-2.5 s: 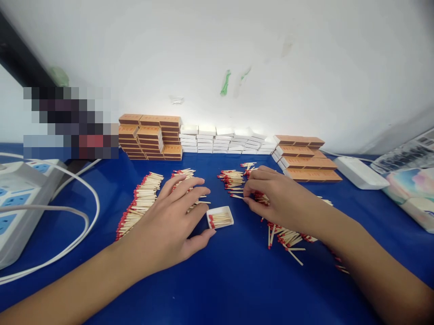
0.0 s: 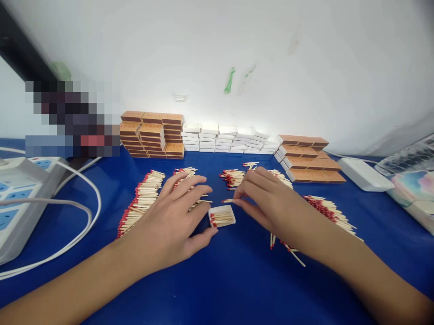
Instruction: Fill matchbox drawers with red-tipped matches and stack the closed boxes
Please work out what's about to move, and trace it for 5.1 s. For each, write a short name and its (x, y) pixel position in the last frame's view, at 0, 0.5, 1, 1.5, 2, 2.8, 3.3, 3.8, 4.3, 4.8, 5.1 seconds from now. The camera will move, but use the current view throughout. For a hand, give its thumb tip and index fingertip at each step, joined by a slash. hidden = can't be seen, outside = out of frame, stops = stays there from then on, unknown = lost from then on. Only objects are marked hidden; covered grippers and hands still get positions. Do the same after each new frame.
right hand: (237, 196)/(237, 205) (244, 185)/(243, 190) (241, 188)/(241, 190) (239, 190)/(240, 195) (235, 200)/(233, 203) (242, 189)/(247, 195) (241, 194)/(244, 200) (240, 190)/(242, 197) (238, 192)/(236, 197) (243, 187)/(244, 191) (243, 189)/(245, 193)

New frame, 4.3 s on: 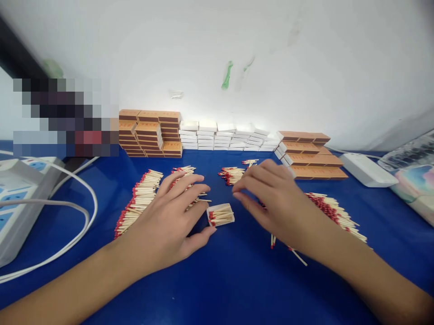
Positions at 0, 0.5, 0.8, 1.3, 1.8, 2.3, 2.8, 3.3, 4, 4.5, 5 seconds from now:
red-tipped match: hidden (234, 188) (234, 190) (234, 193) (219, 210) hidden hidden hidden hidden hidden hidden
red-tipped match: hidden hidden hidden hidden hidden hidden (233, 188) (234, 188) (233, 190) (208, 198) (208, 198)
right hand: (238, 192)/(235, 196) (242, 186)/(243, 190) (243, 188)/(245, 192) (242, 190)/(245, 196) (228, 205)/(228, 210) (242, 185)/(244, 190) (240, 184)/(242, 189) (240, 187)/(245, 192) (239, 188)/(244, 193) (227, 205)/(228, 210) (230, 196)/(224, 196)

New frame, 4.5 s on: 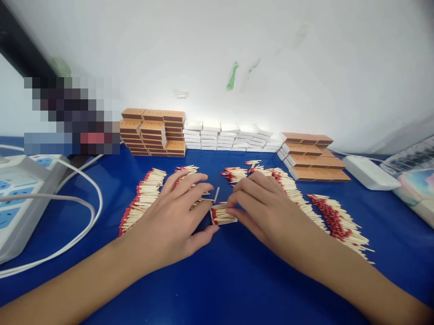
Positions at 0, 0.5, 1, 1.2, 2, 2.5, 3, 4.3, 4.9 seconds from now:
right hand: (230, 204)/(231, 208) (232, 196)/(226, 195) (228, 191)/(213, 193) (231, 189)/(215, 191) (228, 189)/(231, 194) (232, 191)/(234, 198) (233, 199)/(234, 204) (243, 186)/(242, 187) (243, 187)/(237, 188)

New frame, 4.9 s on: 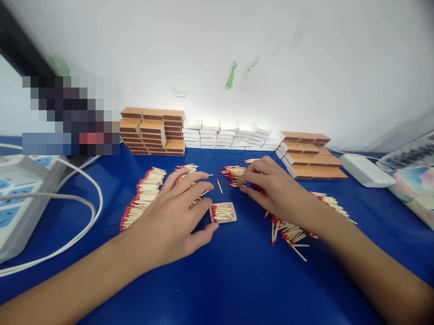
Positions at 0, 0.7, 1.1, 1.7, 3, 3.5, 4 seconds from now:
right hand: (242, 185)/(236, 187) (243, 185)/(239, 188) (243, 186)/(244, 192) (248, 179)/(244, 183) (242, 184)/(242, 189) (241, 188)/(238, 191) (245, 183)/(245, 187)

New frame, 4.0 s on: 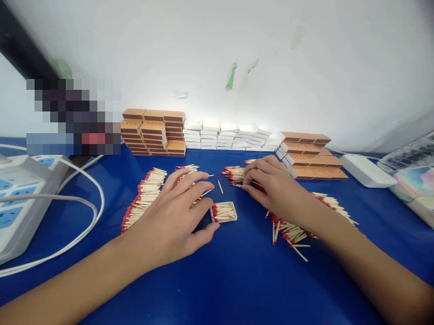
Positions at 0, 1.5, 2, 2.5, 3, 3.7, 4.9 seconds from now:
right hand: (245, 183)/(246, 187) (239, 189)/(239, 194) (239, 187)/(238, 192) (244, 184)/(240, 186) (243, 183)/(240, 185) (232, 198)/(233, 204) (247, 181)/(237, 181)

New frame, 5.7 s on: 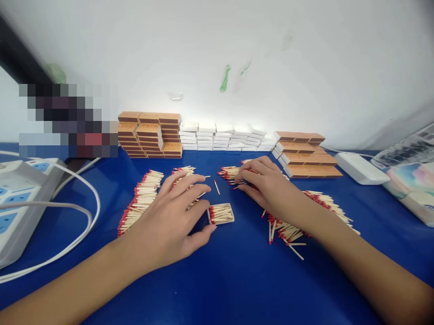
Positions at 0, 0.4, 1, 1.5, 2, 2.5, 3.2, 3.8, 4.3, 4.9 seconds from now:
red-tipped match: (237, 187) (236, 188) (227, 194) hidden hidden hidden hidden hidden hidden hidden
right hand: (241, 182)/(236, 185) (239, 184)/(241, 189) (232, 190)/(232, 194) (228, 200)/(225, 203) (227, 204)/(223, 209) (223, 208)/(226, 213) (228, 221)/(207, 232) (235, 213)/(216, 225) (231, 211)/(221, 219) (225, 207)/(227, 214)

